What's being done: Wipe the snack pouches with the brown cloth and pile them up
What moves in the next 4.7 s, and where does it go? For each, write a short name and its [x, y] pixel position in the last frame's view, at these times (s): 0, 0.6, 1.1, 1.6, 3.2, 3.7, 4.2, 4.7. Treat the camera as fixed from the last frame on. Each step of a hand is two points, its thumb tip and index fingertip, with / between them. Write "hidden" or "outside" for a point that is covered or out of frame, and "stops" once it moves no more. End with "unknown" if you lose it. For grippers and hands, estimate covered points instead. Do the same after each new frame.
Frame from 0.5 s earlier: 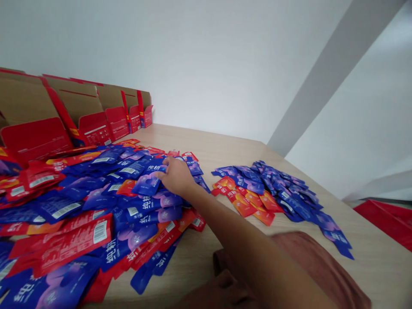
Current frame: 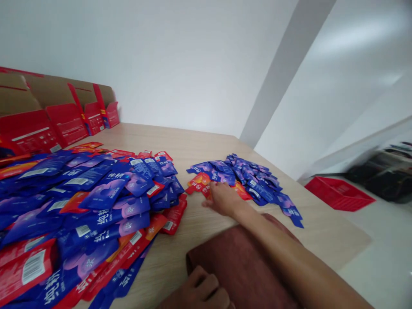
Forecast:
red and orange snack pouch: [207, 191] [232, 213] [220, 235] [282, 230] [240, 209] [113, 180] [111, 176] [111, 176]
red and orange snack pouch: [198, 181] [198, 181] [198, 181] [198, 181] [198, 181] [198, 181] [188, 182] [203, 172]
left hand: [230, 294]/[225, 303] outside outside outside [232, 307]/outside [232, 303]/[222, 301] [228, 300]/[221, 303] [232, 305]/[231, 305]
right hand: [205, 200]/[209, 188] [232, 212]/[224, 190] [231, 270]/[210, 242] [283, 235]/[271, 213] [235, 195]/[232, 186] [126, 175]/[132, 159] [188, 189]/[187, 183] [215, 175]/[205, 169]

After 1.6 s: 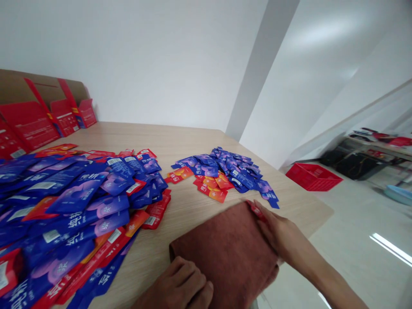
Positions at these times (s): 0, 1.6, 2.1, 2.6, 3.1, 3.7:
red and orange snack pouch: [258, 213] [217, 198] [84, 183] [81, 179] stops
red and orange snack pouch: [179, 175] [179, 175] [179, 175] [171, 178] [183, 166] [203, 241]
left hand: [206, 290]/[211, 291] [211, 286]/[209, 291] [213, 284]/[203, 284] [203, 280]/[200, 285] [211, 284]/[211, 285] [205, 290]/[210, 290]
right hand: [260, 217]/[250, 199] [212, 185]/[212, 177] [100, 177]/[107, 159] [172, 185]/[171, 179] [196, 169]/[186, 164] [202, 249]/[189, 237]

